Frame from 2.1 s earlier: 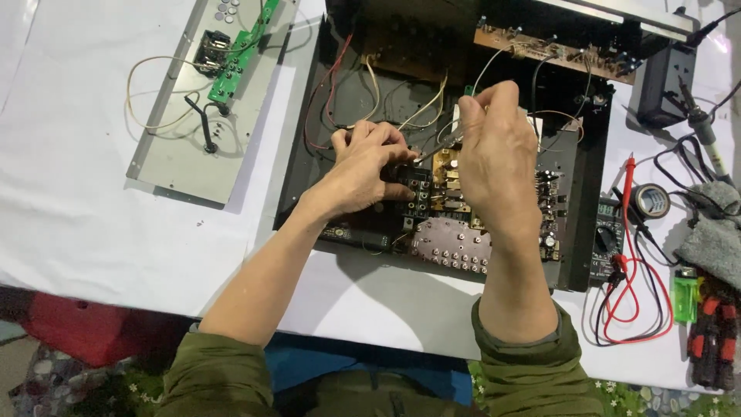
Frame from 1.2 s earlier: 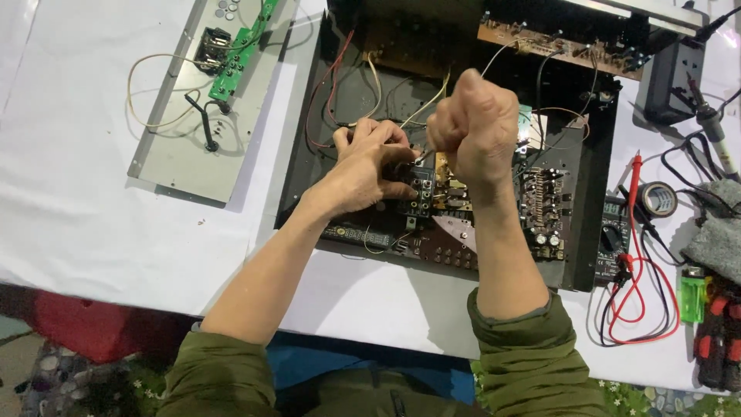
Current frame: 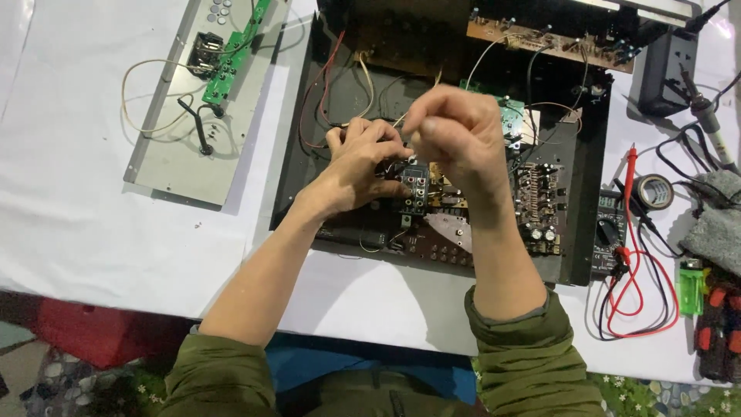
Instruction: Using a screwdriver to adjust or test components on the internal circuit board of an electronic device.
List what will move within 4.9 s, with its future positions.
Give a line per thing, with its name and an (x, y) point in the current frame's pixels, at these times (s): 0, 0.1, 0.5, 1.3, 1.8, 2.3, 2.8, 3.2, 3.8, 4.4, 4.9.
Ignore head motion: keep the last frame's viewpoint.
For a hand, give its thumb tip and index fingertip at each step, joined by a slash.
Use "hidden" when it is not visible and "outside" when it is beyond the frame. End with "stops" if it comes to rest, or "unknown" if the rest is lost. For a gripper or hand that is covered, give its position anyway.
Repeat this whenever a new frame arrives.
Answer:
clear-handled tester screwdriver with brass cap: (420, 141) (429, 134) (437, 133) (445, 133) (435, 137) (439, 138) (434, 141) (438, 128) (431, 134) (443, 132) (441, 129)
right hand: (425, 126)/(409, 133) (439, 90)/(414, 96) (462, 91)/(451, 85) (450, 90)/(474, 109) (442, 94)/(449, 112) (458, 89)/(450, 114) (426, 104)/(444, 127) (474, 90)/(440, 101) (435, 110)/(406, 90) (464, 91)/(447, 81) (443, 82)/(443, 77)

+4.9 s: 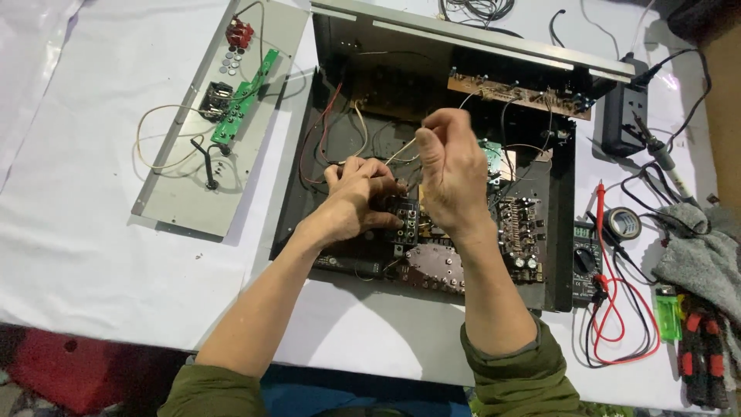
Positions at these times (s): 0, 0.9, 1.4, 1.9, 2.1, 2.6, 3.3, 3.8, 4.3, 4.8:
clear-handled tester screwdriver with brass cap: (426, 166) (425, 169) (417, 174) (425, 164) (411, 147) (349, 159) (426, 121) (434, 153) (431, 157) (438, 159)
right hand: (426, 127)/(427, 123) (443, 137)/(424, 138) (421, 153)/(402, 153) (428, 127)/(429, 122) (420, 149)/(416, 159) (376, 179)/(360, 179) (417, 135)/(412, 122) (424, 139)/(423, 146) (423, 152)/(422, 155) (430, 155)/(426, 158)

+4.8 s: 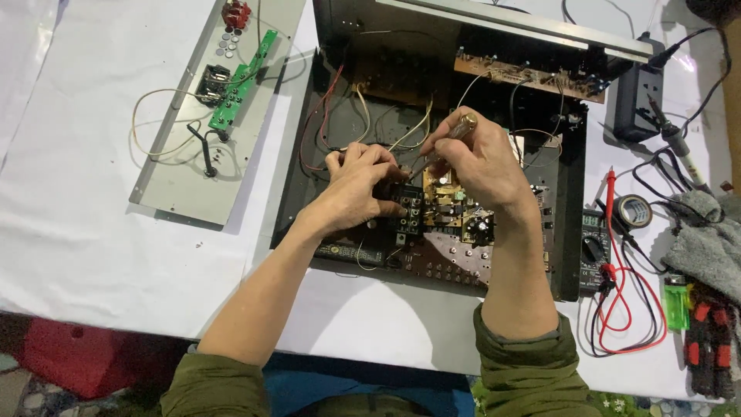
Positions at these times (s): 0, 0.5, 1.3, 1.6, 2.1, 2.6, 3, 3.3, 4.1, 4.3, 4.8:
right hand: (436, 140)/(432, 143) (439, 113)/(432, 143) (457, 114)/(423, 133) (462, 120)/(438, 118) (451, 126)/(424, 105) (443, 110)/(432, 105) (435, 109)/(416, 116) (440, 108)/(426, 115) (433, 112)/(420, 120) stops

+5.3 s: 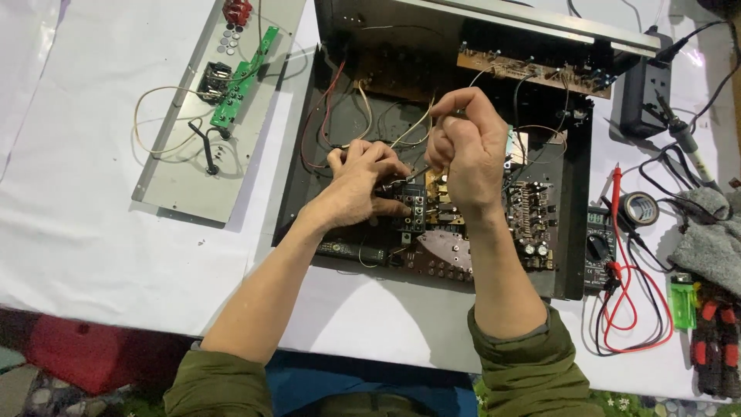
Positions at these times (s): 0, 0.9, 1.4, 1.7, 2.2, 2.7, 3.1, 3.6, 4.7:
clear-handled tester screwdriver with brass cap: (438, 146) (441, 144) (427, 152) (441, 146) (436, 148) (434, 147) (424, 158) (417, 151) (432, 144)
right hand: (448, 124)/(433, 111) (451, 116)/(446, 99) (429, 136)/(415, 129) (445, 104)/(433, 108) (446, 120)/(429, 110) (452, 107)/(432, 106) (421, 151)/(400, 144) (417, 135)/(392, 132) (426, 130)/(418, 129)

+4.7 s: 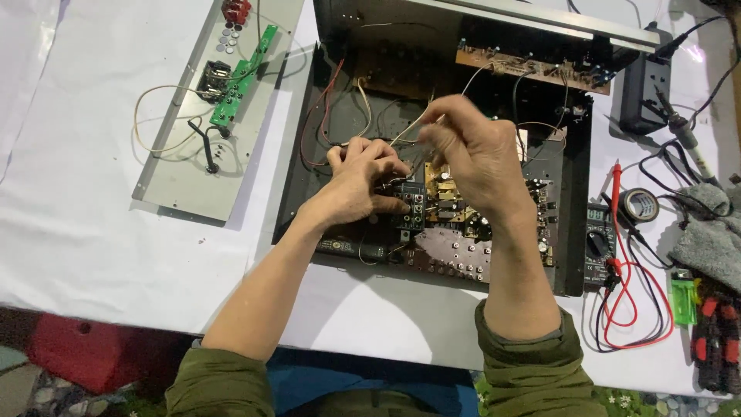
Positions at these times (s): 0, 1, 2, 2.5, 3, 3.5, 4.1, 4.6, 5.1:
right hand: (425, 127)/(417, 125) (413, 122)/(421, 114) (413, 125)/(418, 127) (427, 139)/(413, 136) (433, 114)/(430, 125) (443, 120)/(440, 127) (434, 121)/(433, 127) (428, 122)/(429, 124) (441, 128)/(429, 126)

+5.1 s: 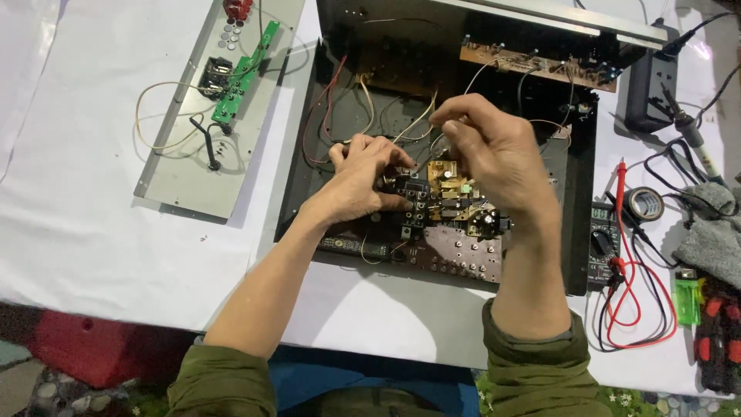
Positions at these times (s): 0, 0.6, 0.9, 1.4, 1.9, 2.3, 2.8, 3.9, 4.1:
right hand: (446, 124)/(433, 122) (444, 131)/(433, 116) (436, 132)/(432, 130) (435, 118)/(438, 125) (438, 131)/(440, 136) (439, 133)/(437, 138) (433, 137)/(430, 138) (432, 132)/(429, 135) (431, 128)/(433, 133)

